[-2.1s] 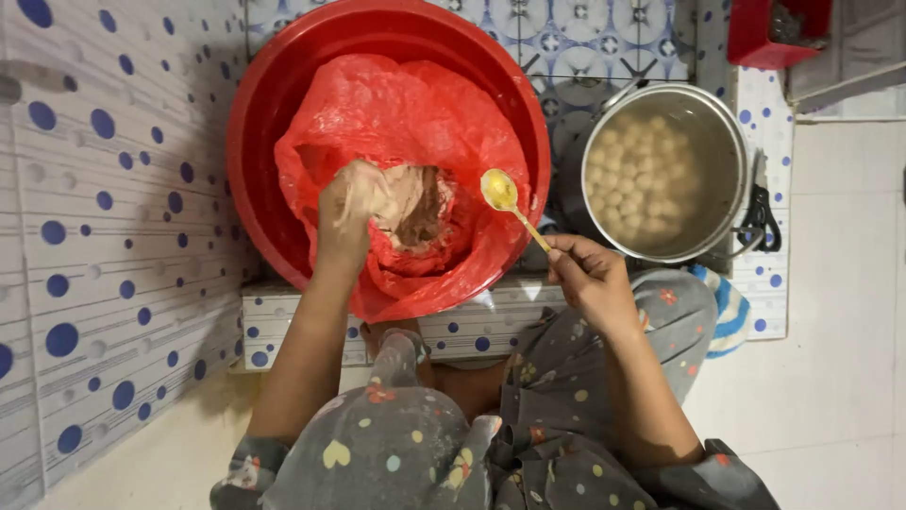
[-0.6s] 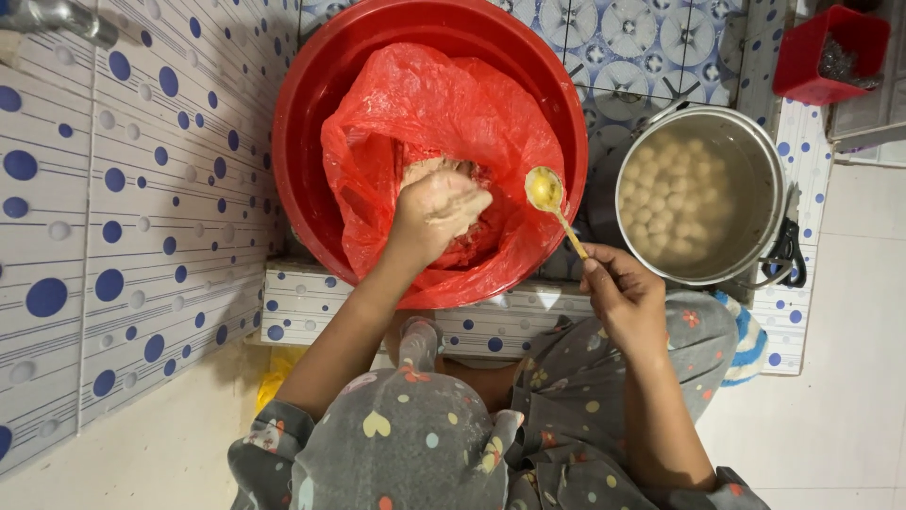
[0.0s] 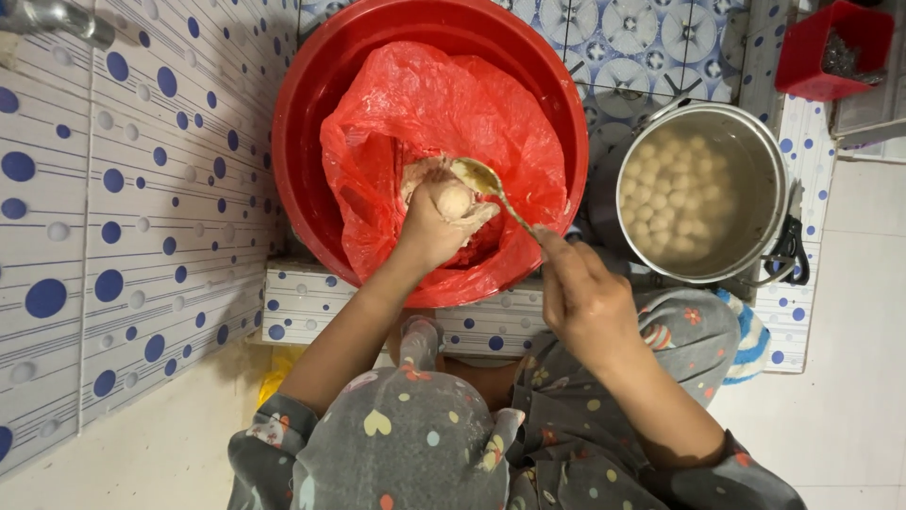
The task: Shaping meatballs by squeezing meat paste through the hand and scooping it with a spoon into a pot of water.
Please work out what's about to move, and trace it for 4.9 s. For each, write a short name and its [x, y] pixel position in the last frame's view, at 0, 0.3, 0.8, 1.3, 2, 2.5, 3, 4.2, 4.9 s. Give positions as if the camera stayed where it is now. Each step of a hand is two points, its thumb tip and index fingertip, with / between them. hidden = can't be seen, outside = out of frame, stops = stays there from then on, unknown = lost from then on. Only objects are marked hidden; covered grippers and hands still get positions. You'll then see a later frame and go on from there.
gold spoon: [508, 207] [493, 231] [635, 221] [698, 173] [488, 245] [471, 240] [540, 214] stops
pale meatball: [453, 200] [463, 211] [624, 191] hidden hidden hidden hidden hidden hidden
left hand: [491, 213]/[473, 209] [476, 228]/[469, 202] [470, 222]/[462, 222] [495, 204]/[473, 199] [452, 179]/[453, 189] [427, 182]/[444, 191] [479, 221]/[465, 199] [484, 210]/[474, 191] [479, 200]/[444, 215]
right hand: [552, 250]/[533, 230] [529, 269]/[518, 261] [664, 257]/[654, 256] [707, 215]/[699, 206] [529, 275]/[517, 263] [512, 270]/[498, 256] [569, 254]/[562, 244] stops

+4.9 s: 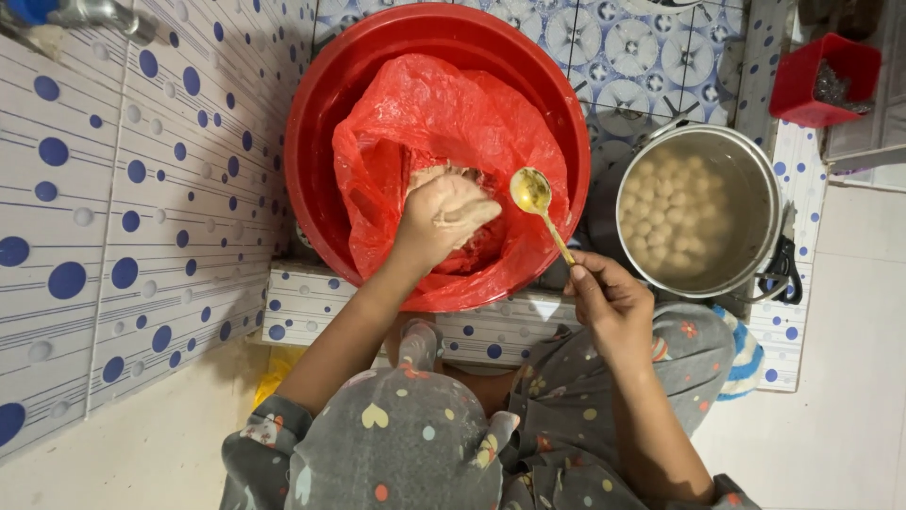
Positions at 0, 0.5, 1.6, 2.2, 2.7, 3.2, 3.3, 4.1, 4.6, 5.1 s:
gold spoon: [548, 221] [512, 216] [705, 269] [714, 232] [687, 214] [685, 205] [687, 205] [694, 213] stops
handful of meat paste: [456, 207] [458, 220] [446, 224] [444, 204] [438, 222] [460, 238] [460, 241] [464, 227] [458, 202] [472, 238]
left hand: [489, 208]/[454, 222] [500, 223]/[482, 219] [463, 234]/[452, 232] [457, 212]/[454, 189] [460, 223]/[455, 213] [488, 233]/[493, 244] [478, 233]/[491, 249] [477, 246]/[475, 221] [475, 212]/[471, 184] [510, 263]/[491, 236]
right hand: [579, 267]/[572, 254] [555, 263]/[537, 242] [732, 303]/[727, 297] [727, 275]/[721, 263] [699, 248]/[694, 242] [697, 241]/[692, 234] [698, 242]/[692, 235] [705, 251]/[701, 243] stops

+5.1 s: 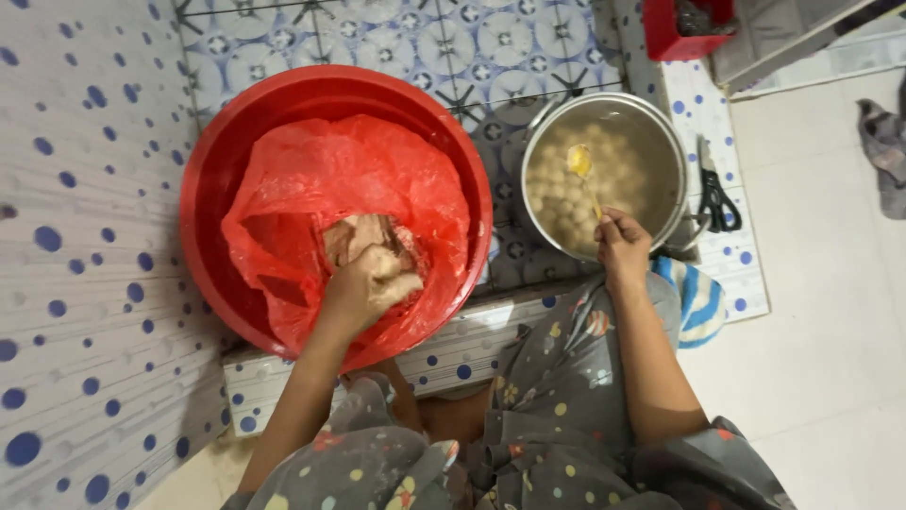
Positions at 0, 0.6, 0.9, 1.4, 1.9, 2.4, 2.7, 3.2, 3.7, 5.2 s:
gold spoon: [589, 187] [581, 189] [579, 190] [576, 190] [577, 191] [514, 198] [414, 244] [388, 262] [525, 214] [582, 195]
handful of meat paste: [382, 275] [360, 277] [350, 273] [357, 275] [346, 269] [345, 268] [359, 263] [367, 266] [363, 253] [356, 258]
pale meatball: hidden hidden hidden hidden hidden hidden [352, 253] [366, 249] [502, 191] hidden
left hand: [425, 286]/[402, 266] [389, 268]/[370, 259] [373, 269]/[367, 267] [378, 266]/[365, 267] [373, 259]/[354, 251] [377, 253]/[371, 258] [388, 258]/[368, 242] [392, 253]/[383, 234] [380, 252]/[377, 242] [368, 240]/[357, 232]
right hand: [607, 217]/[604, 210] [599, 218]/[596, 213] [598, 219]/[595, 213] [596, 219]/[593, 214] [597, 220]/[593, 212] [543, 238]/[537, 229] [462, 274]/[444, 266] [432, 290]/[416, 282] [558, 242]/[550, 246] [598, 225]/[596, 217]

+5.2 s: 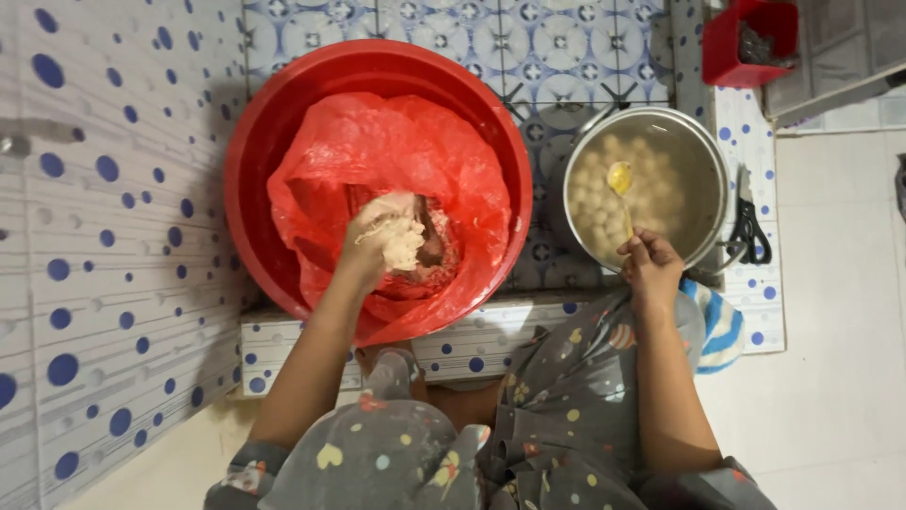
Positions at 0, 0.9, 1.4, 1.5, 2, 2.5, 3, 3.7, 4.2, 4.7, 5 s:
gold spoon: [626, 205] [628, 198] [627, 197] [626, 198] [626, 198] [631, 196] [521, 214] [445, 252] [613, 210] [674, 178] [683, 182]
handful of meat paste: [395, 235] [381, 240] [381, 241] [387, 241] [387, 242] [396, 251] [405, 241] [405, 242] [390, 230] [368, 237] [402, 237]
pale meatball: hidden hidden hidden hidden hidden [384, 236] [399, 228] [419, 234] [595, 187] hidden hidden
left hand: [409, 219]/[399, 210] [409, 228]/[398, 207] [393, 230]/[403, 230] [407, 220]/[401, 205] [417, 230]/[402, 224] [425, 238]/[405, 232] [441, 241]/[423, 215] [430, 242]/[425, 234] [408, 236]/[400, 226] [382, 242]/[378, 241] [436, 235]/[415, 242]
right hand: [638, 238]/[636, 230] [639, 232]/[637, 224] [638, 232]/[637, 224] [636, 233]/[636, 225] [637, 232]/[635, 222] [642, 235]/[640, 226] [554, 261]/[542, 247] [478, 283]/[467, 282] [628, 244]/[622, 241] [679, 207]/[674, 202] [686, 212]/[679, 208]

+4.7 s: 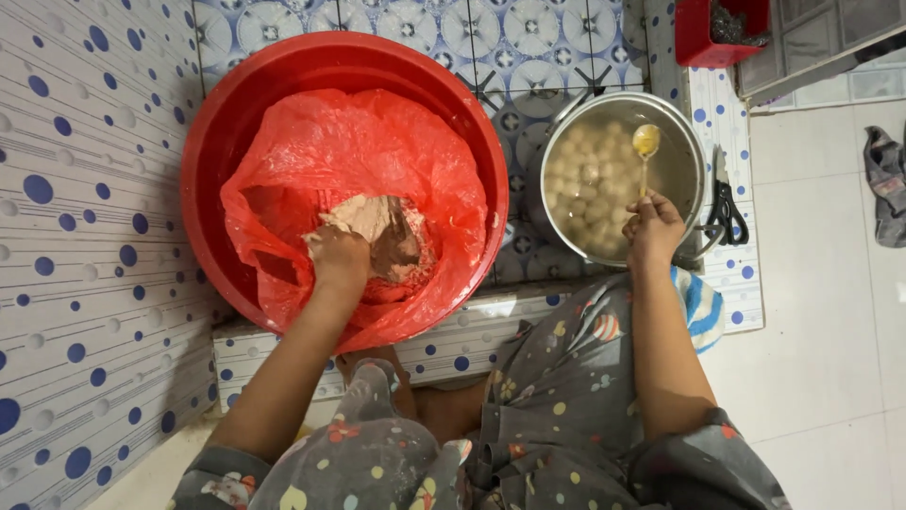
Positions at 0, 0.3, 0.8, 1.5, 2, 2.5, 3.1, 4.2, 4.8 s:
gold spoon: [644, 167] [653, 171] [644, 175] [638, 174] [633, 177] [634, 178] [598, 167] [404, 250] [443, 271]
handful of meat paste: [338, 244] [369, 245] [368, 256] [372, 254] [362, 252] [362, 253] [359, 249] [380, 259] [378, 252]
pale meatball: hidden hidden hidden hidden hidden hidden hidden [369, 241] [416, 252]
left hand: [353, 248]/[348, 247] [404, 241]/[383, 249] [397, 241]/[376, 240] [395, 248]/[378, 244] [393, 251]/[381, 242] [391, 249]/[378, 231] [392, 239]/[378, 235] [412, 246]/[398, 243] [400, 258]/[395, 247]
right hand: [650, 197]/[645, 191] [657, 202]/[651, 197] [649, 204]/[646, 199] [642, 207]/[641, 198] [637, 206]/[637, 200] [638, 207]/[636, 201] [613, 212]/[612, 202] [455, 285]/[434, 270] [486, 298]/[474, 287]

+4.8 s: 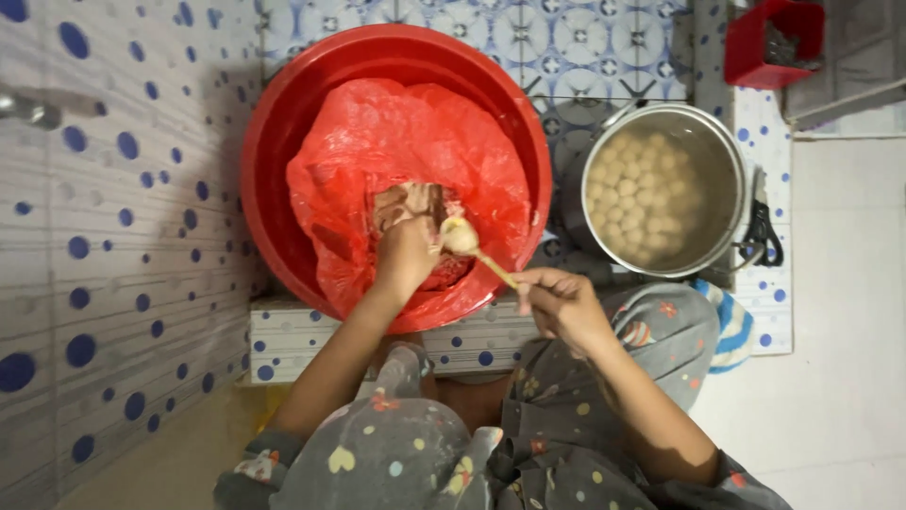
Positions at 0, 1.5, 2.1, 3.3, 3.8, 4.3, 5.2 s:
gold spoon: [484, 259] [474, 272] [485, 275] [482, 278] [480, 275] [480, 274] [460, 231]
handful of meat paste: [416, 238] [420, 230] [404, 224] [400, 227] [402, 233] [406, 227] [416, 232]
left hand: [437, 245]/[433, 235] [454, 220]/[444, 214] [426, 215]/[424, 218] [430, 220]/[413, 218] [437, 231]/[416, 222] [442, 238]/[433, 216] [452, 238]/[427, 234]
right hand: [525, 289]/[513, 278] [511, 295]/[497, 289] [521, 303]/[509, 294] [517, 305]/[506, 296] [517, 304]/[505, 294] [517, 302]/[508, 293] [508, 273]/[489, 253]

